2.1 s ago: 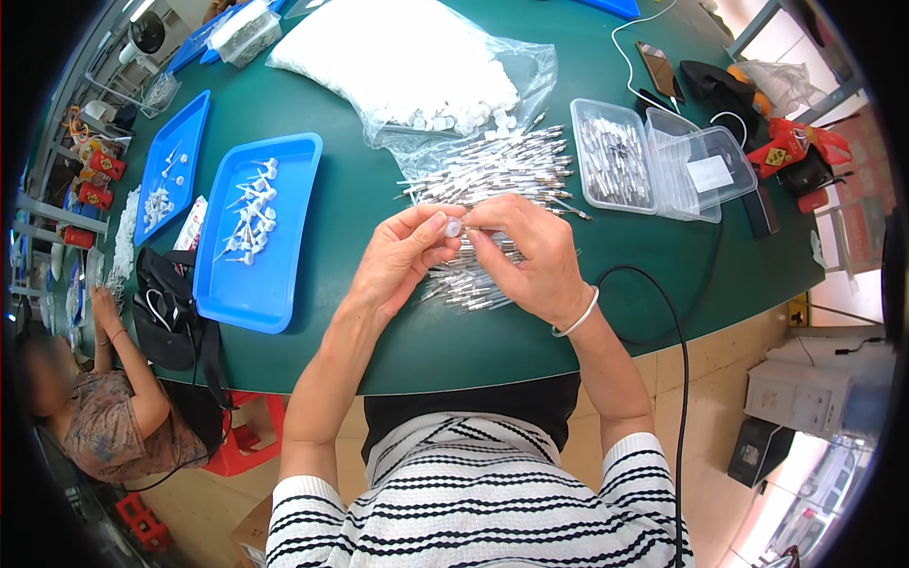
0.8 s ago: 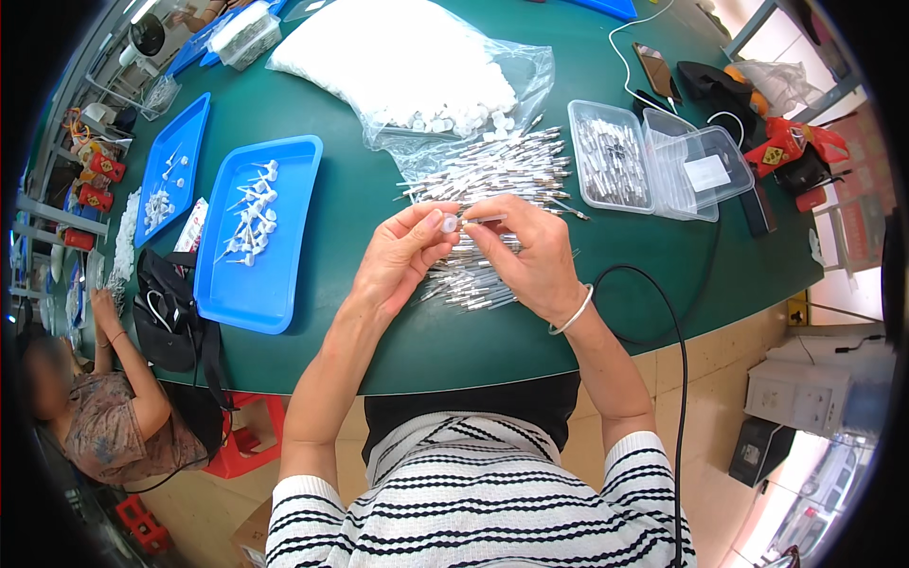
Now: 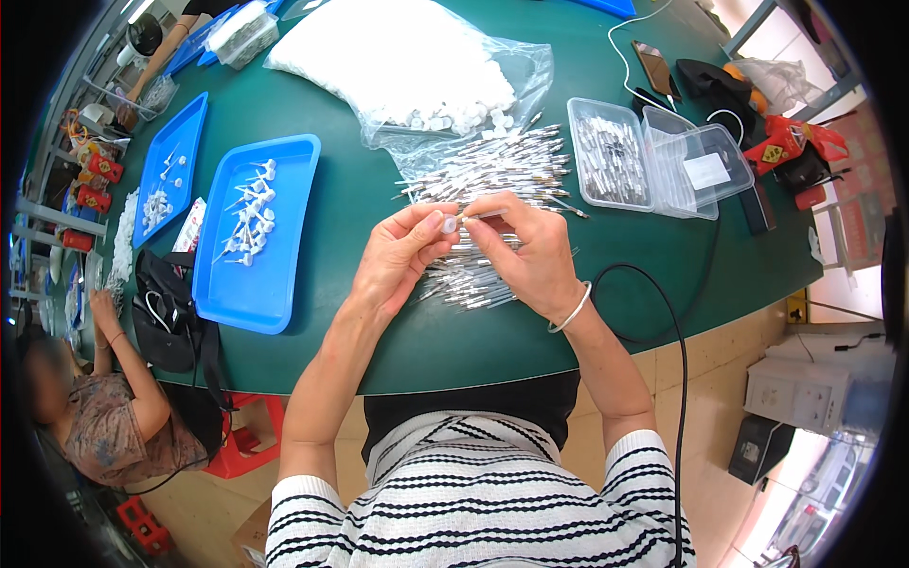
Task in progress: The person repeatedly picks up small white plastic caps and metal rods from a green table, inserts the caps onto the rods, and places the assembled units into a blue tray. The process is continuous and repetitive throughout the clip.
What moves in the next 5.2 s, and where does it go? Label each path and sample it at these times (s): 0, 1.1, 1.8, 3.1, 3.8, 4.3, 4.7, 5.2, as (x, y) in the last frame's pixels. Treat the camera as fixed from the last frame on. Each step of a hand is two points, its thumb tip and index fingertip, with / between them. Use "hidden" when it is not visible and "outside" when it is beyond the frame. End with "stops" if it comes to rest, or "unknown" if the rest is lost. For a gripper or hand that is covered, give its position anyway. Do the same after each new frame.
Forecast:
right hand: (475, 221)/(476, 211) (473, 223)/(470, 210) (469, 229)/(464, 211) (479, 226)/(471, 201) (476, 227)/(484, 194) (477, 227)/(482, 223) (477, 228)/(482, 229) (478, 231)/(481, 236)

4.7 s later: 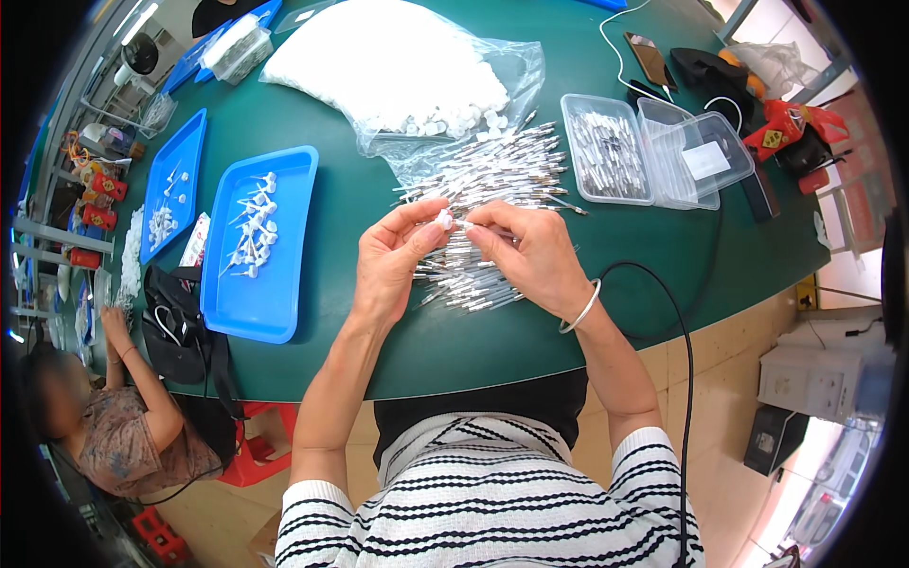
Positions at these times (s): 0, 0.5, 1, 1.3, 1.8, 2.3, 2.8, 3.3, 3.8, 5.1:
small white plastic cap: (445, 220) (446, 221) (448, 223) (454, 226) (461, 235) (458, 229) (458, 226) (458, 225) (460, 230) (461, 232)
left hand: (437, 227)/(439, 202) (439, 229)/(441, 206) (442, 234)/(442, 207) (450, 238)/(448, 210) (459, 246)/(456, 223) (454, 241)/(442, 219) (439, 236)/(439, 229) (439, 237)/(442, 229) (444, 239)/(444, 232) (445, 240)/(446, 237)
right hand: (473, 231)/(478, 231) (474, 234)/(479, 238) (474, 241)/(480, 240) (472, 235)/(467, 234) (475, 236)/(471, 238) (476, 235)/(469, 229) (472, 232)/(472, 223) (472, 232)/(470, 225) (475, 237)/(474, 229) (467, 249)/(459, 225)

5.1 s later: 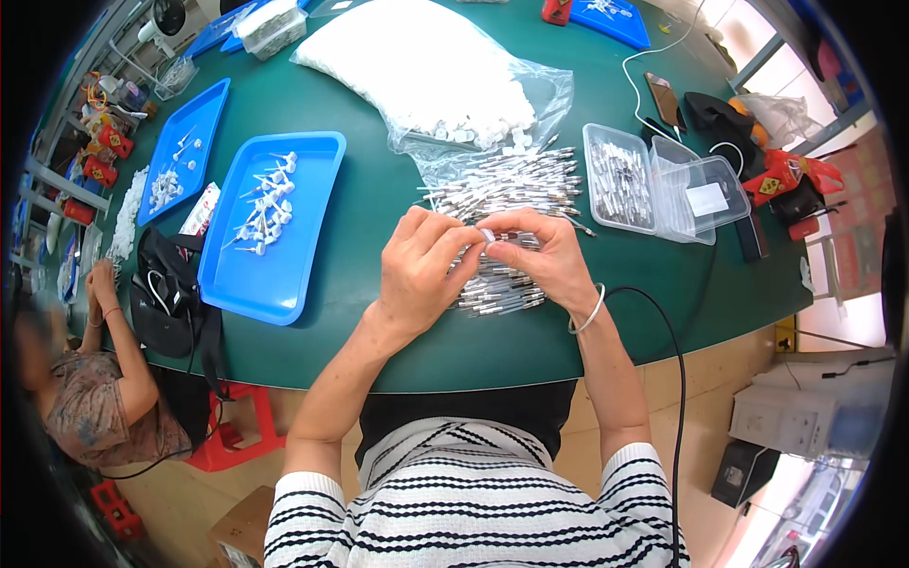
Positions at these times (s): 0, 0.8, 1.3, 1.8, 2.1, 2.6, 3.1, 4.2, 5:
small white plastic cap: (487, 236) (485, 245) (489, 238) (487, 241) (472, 225) (472, 227) (472, 229) (484, 241) (489, 243)
left hand: (470, 242)/(474, 238) (463, 247)/(465, 244) (467, 243)/(465, 235) (477, 252)/(482, 224) (469, 239)/(470, 213) (465, 241)/(468, 215) (471, 243)/(471, 218) (478, 254)/(479, 233) (483, 260)/(487, 232)
right hand: (490, 253)/(484, 229) (487, 260)/(481, 236) (493, 251)/(486, 231) (498, 247)/(490, 230) (498, 241)/(494, 232) (497, 243)/(496, 235) (494, 240)/(495, 236) (495, 253)/(489, 248) (494, 252)/(490, 244)

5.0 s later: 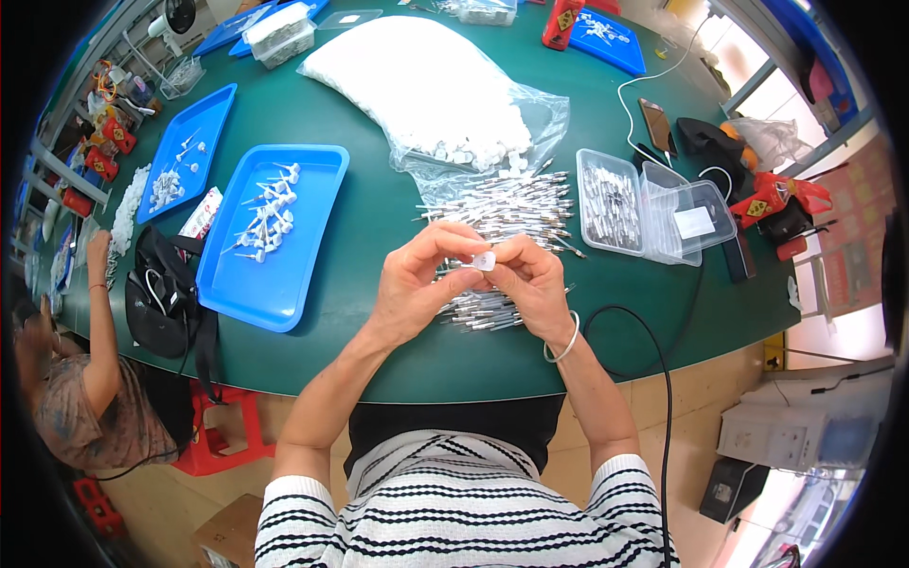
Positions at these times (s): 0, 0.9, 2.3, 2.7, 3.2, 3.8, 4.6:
left hand: (479, 277)/(484, 251) (467, 268)/(473, 263) (460, 258)/(462, 253) (462, 259)/(462, 255) (463, 265)/(464, 262) (464, 245)/(475, 259) (462, 247)/(465, 249)

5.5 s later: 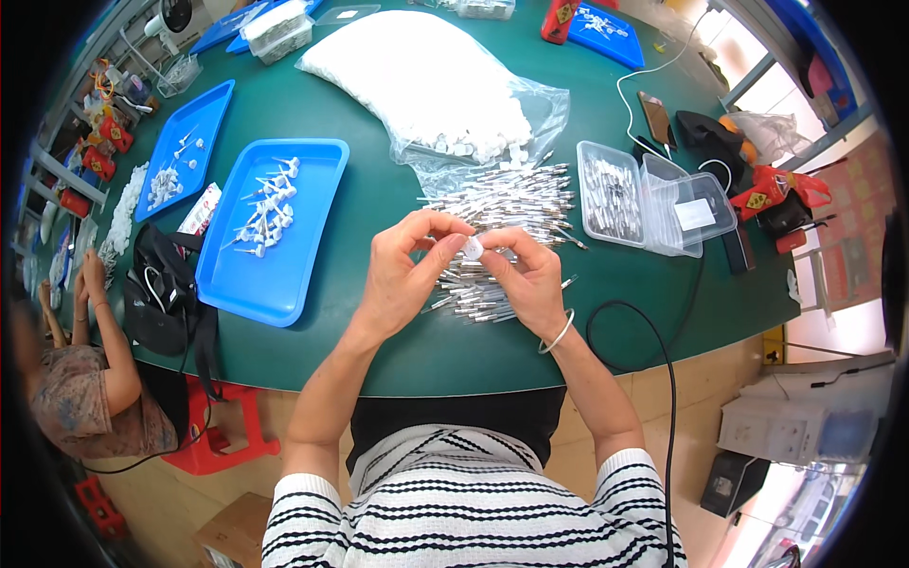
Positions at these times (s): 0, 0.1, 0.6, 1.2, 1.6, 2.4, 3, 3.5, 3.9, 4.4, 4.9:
thin metal rod: (565, 284) (565, 284) (565, 284) (565, 284) hidden hidden (553, 296) (614, 273) (553, 202) (531, 207) (536, 213)
left hand: (459, 238)/(463, 233) (458, 239)/(461, 233) (454, 234)/(452, 234) (454, 247)/(451, 243) (456, 243)/(462, 244) (256, 188)/(253, 191) (359, 186)/(358, 180) (480, 150)/(466, 148) (480, 214)/(481, 206) (476, 225)/(482, 211) (479, 228)/(489, 213)
right hand: (482, 255)/(481, 245) (482, 256)/(481, 245) (478, 258)/(478, 247) (476, 265)/(473, 254) (480, 264)/(473, 256) (555, 208)/(551, 191) (573, 300)/(572, 293) (603, 278)/(610, 276) (534, 209)/(527, 206) (531, 211)/(508, 209) (527, 219)/(518, 208)

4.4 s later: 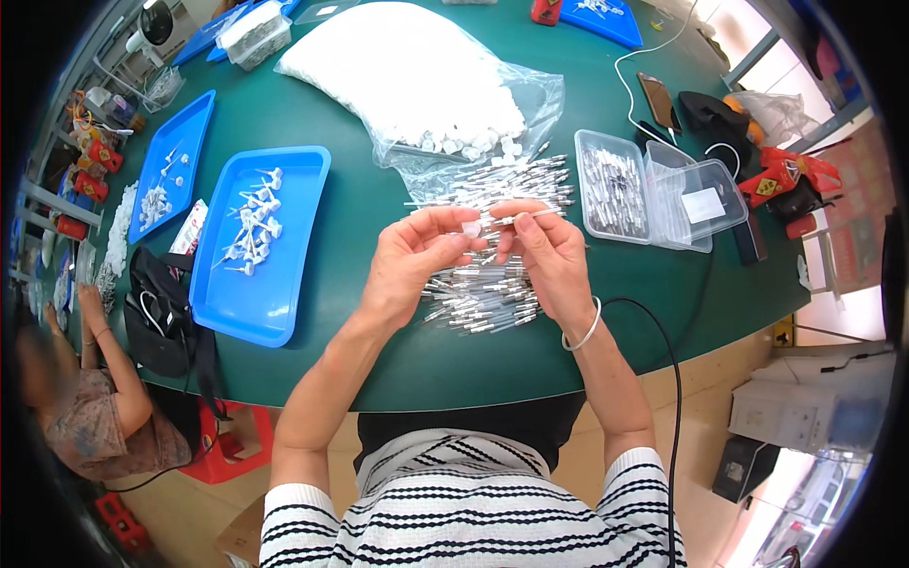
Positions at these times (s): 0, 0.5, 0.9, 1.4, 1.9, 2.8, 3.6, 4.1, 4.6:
thin metal rod: (523, 216) (528, 223) (527, 222) (530, 233) (528, 235) stops
right hand: (525, 217)/(499, 215) (520, 227)/(510, 214) (520, 227)/(508, 216) (511, 234)/(510, 225) (508, 237)/(510, 227) (503, 239)/(510, 232) stops

